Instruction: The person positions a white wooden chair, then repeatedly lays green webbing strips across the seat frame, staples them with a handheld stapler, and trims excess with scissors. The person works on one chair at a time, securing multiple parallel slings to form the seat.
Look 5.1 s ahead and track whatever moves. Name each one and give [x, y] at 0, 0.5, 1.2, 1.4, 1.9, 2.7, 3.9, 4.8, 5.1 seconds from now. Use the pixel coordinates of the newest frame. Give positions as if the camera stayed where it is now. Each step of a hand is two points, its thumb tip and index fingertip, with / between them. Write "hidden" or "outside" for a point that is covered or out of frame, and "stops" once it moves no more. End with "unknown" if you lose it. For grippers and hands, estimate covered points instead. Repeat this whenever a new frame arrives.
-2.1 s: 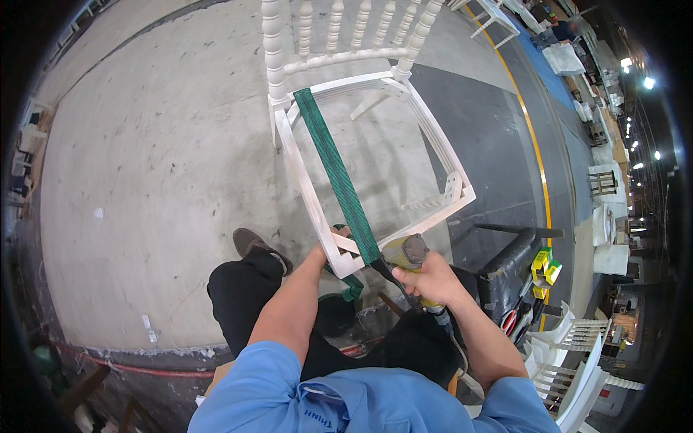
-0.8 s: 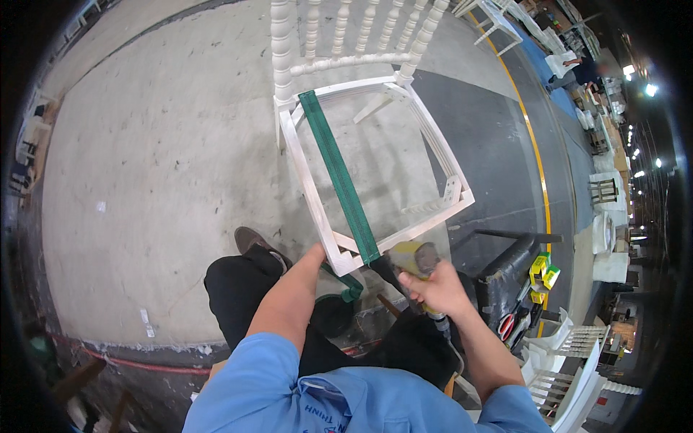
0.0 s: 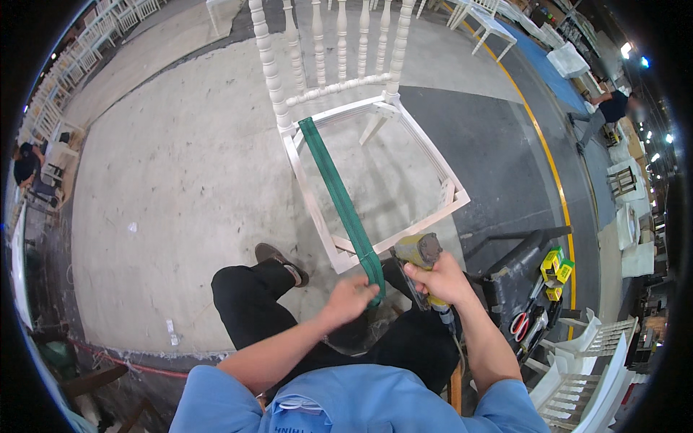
white wooden chair: [355, 135] [355, 135] [355, 135] [355, 135] [362, 124] [354, 126] [352, 129] [345, 133] [331, 141]
yellow pneumatic staple gun: [421, 265] [403, 258] [392, 264] [392, 264] [519, 273] [524, 285] stops
red-handled scissors: [523, 319] [523, 319] [523, 319] [523, 319] [522, 320] [521, 320] [394, 257] [533, 305] [525, 317]
green webbing strip: [338, 193] [327, 181] [322, 179] [321, 180] [348, 189] [345, 188] [340, 175] [259, 246] [259, 246]
green webbing strip: hidden hidden hidden hidden hidden hidden hidden [380, 276] [352, 298]
left hand: [374, 288]/[373, 285] [353, 226]/[361, 232] [350, 227]/[361, 233] [351, 227]/[362, 232] [352, 266]/[346, 257] [353, 261]/[342, 257] [345, 225]/[354, 225] [366, 275]/[367, 269] [328, 302]/[332, 295]
right hand: [405, 268]/[408, 267] [383, 262]/[387, 259] [374, 270]/[380, 262] [376, 271]/[382, 263] [522, 255]/[517, 258] [510, 332]/[530, 317] [399, 266]/[396, 247] [525, 306]/[533, 303] [435, 239]/[444, 232]

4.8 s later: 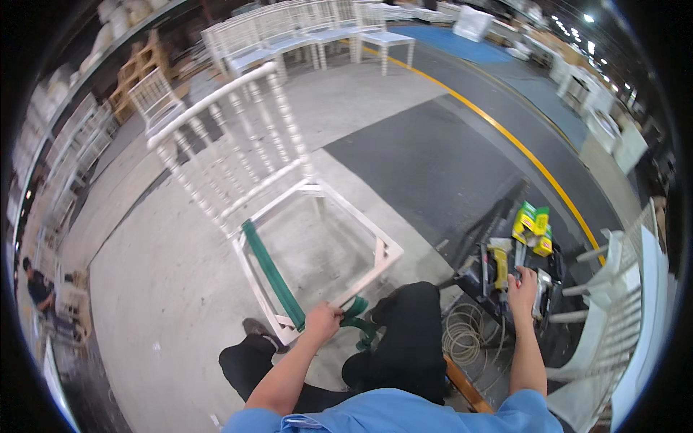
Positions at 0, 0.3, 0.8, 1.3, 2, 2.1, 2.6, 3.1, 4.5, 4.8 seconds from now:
white wooden chair: [284, 211] [276, 222] [249, 252] stops
yellow pneumatic staple gun: [497, 263] [497, 263] [497, 263] [497, 263] [497, 263] [497, 263] [497, 263] [497, 263] [512, 250] [457, 218]
red-handled scissors: [519, 271] [517, 286] stops
green webbing strip: [355, 314] [339, 341] [313, 324] [303, 310] [316, 323] [316, 323] [319, 318] [310, 275] [316, 273] [319, 273]
left hand: [342, 318]/[342, 312] [319, 351]/[322, 344] [304, 315]/[301, 316] [262, 286]/[263, 280] [303, 313]/[306, 313] [305, 313]/[305, 312] [308, 306]/[303, 299] [269, 229]/[268, 231] [279, 234]/[272, 224] [282, 235]/[274, 223]
right hand: [510, 277]/[518, 269] [388, 263]/[397, 253] [335, 281]/[337, 269] [351, 346]/[346, 344] [316, 309]/[312, 302] [317, 309]/[313, 302] [319, 305]/[312, 289] [345, 316]/[347, 295] [503, 254]/[504, 243] [437, 214]/[443, 207]

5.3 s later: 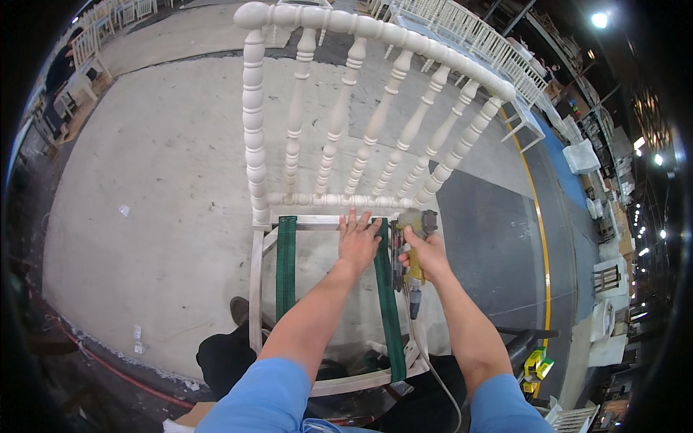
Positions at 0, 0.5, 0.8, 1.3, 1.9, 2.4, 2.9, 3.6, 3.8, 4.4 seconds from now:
white wooden chair: [341, 222] [341, 222] [341, 222] [341, 222] [341, 222] [341, 222] [341, 221] [357, 237] [357, 229] [350, 212]
yellow pneumatic staple gun: [412, 244] [403, 240] [406, 242] [400, 240] [396, 240] [401, 239] [471, 278] [500, 375] [501, 376] [505, 380]
green webbing strip: [388, 298] [388, 299] [387, 298] [386, 299] [389, 300] [389, 298] [391, 289] [364, 306] [369, 299] [375, 290]
left hand: [379, 237]/[379, 217] [380, 238]/[380, 218] [377, 235]/[374, 219] [377, 244]/[374, 245] [377, 244]/[377, 247] [378, 244]/[377, 248] [397, 291]/[401, 295] [359, 363]/[368, 366] [368, 357]/[376, 360] [384, 354]/[391, 359]
right hand: [406, 226]/[404, 233] [392, 226]/[395, 234] [394, 227]/[395, 233] [389, 225]/[390, 236] [384, 227]/[386, 235] [389, 227]/[392, 237] [466, 268]/[465, 268] [517, 362]/[506, 366] [513, 371]/[512, 379] [403, 342]/[398, 344]

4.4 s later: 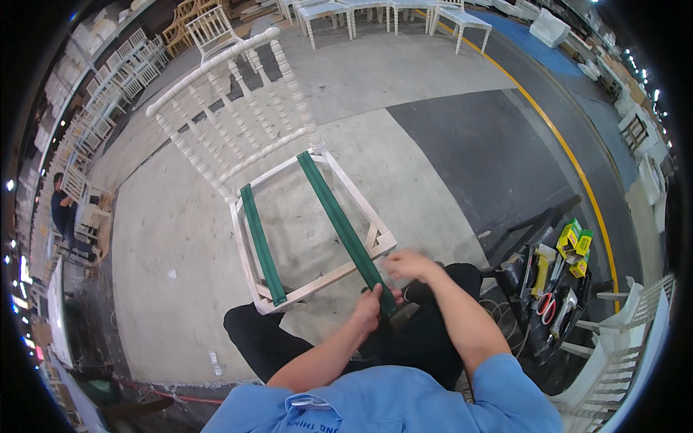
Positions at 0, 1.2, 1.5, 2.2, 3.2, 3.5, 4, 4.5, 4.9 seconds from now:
yellow pneumatic staple gun: [538, 271] [538, 271] [538, 271] [538, 271] [538, 271] [535, 269] [485, 230] [413, 241] [408, 249]
green webbing strip: [341, 225] [338, 209] [339, 217] [321, 239] [333, 219] [334, 215] [346, 208] [354, 206] [354, 205]
left hand: [378, 279]/[390, 283] [379, 261]/[355, 267] [381, 271]/[357, 275] [363, 277]/[368, 288] [357, 243]/[369, 243] [373, 232]/[382, 237] [374, 226]/[385, 226] [385, 231]/[394, 229] [384, 230]/[393, 227]
right hand: [386, 260]/[389, 266] [386, 262]/[367, 275] [388, 267]/[378, 262] [382, 261]/[373, 260] [467, 255]/[465, 255] [532, 272]/[543, 278] [479, 242]/[483, 227] [401, 251]/[407, 246] [399, 259]/[404, 250]

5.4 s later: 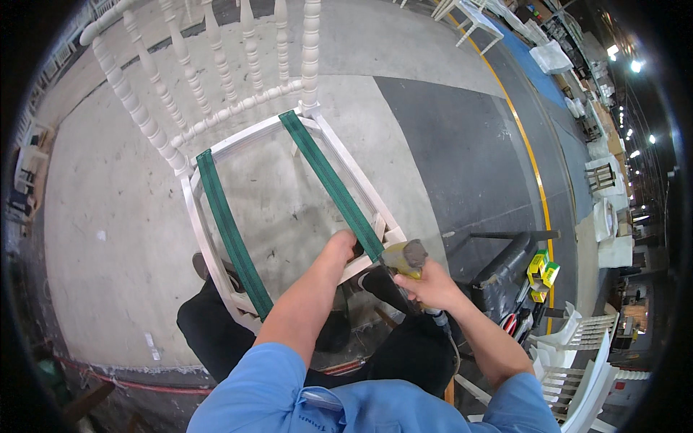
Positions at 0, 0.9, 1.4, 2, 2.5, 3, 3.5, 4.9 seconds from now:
white wooden chair: [254, 154] [254, 154] [254, 154] [254, 154] [254, 154] [258, 135] [268, 140] [272, 164]
yellow pneumatic staple gun: [410, 268] [438, 274] [421, 263] [408, 261] [401, 265] [514, 292] [502, 287] [514, 296]
red-handled scissors: [511, 322] [511, 322] [511, 322] [511, 322] [511, 322] hidden hidden [395, 282]
green webbing strip: [331, 184] [331, 185] [329, 181] [329, 180] [327, 177] [333, 187] [334, 206] [342, 211]
left hand: [364, 228]/[372, 233] [378, 274]/[358, 254] [362, 226]/[370, 233] [358, 227]/[366, 236] [358, 227]/[365, 236] [359, 251]/[360, 256] [348, 275]/[348, 276] [356, 269]/[360, 273]
right hand: [395, 277]/[401, 268] [423, 277]/[422, 270] [408, 265]/[409, 261] [394, 267]/[398, 256] [392, 272]/[394, 262] [516, 277]/[510, 282] [511, 284]/[509, 295] [400, 284]/[389, 272]

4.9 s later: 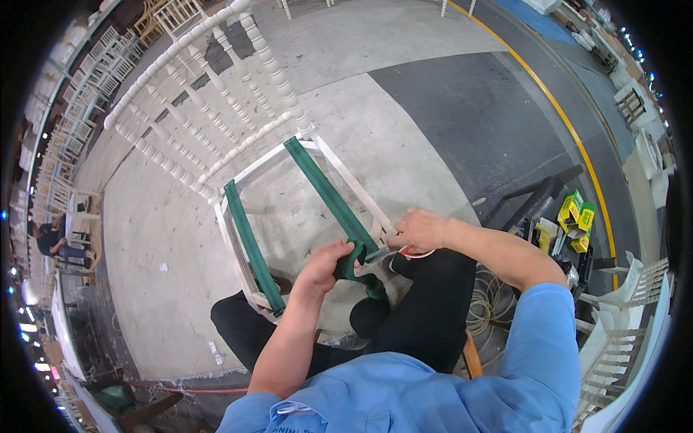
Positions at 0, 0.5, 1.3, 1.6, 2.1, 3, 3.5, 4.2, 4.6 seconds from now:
red-handled scissors: [398, 251] [534, 290] [545, 291] stops
long green webbing length: hidden [345, 290] [343, 274] [291, 281] [299, 278] [302, 282] [325, 268] [332, 277] [328, 273]
left hand: [351, 242]/[357, 245] [332, 275]/[328, 273] [323, 271]/[333, 264] [226, 346]/[236, 322] [253, 265]/[260, 247] [237, 225]/[246, 213] [351, 285]/[360, 286] [324, 271]/[327, 271] [323, 265]/[324, 262]
right hand: [408, 253]/[394, 243] [526, 287]/[541, 281] [408, 281]/[413, 250] [354, 269]/[353, 245] [367, 308]/[345, 266] [392, 331]/[387, 322] [324, 271]/[320, 265] [335, 273]/[335, 264] [333, 261]/[328, 253]

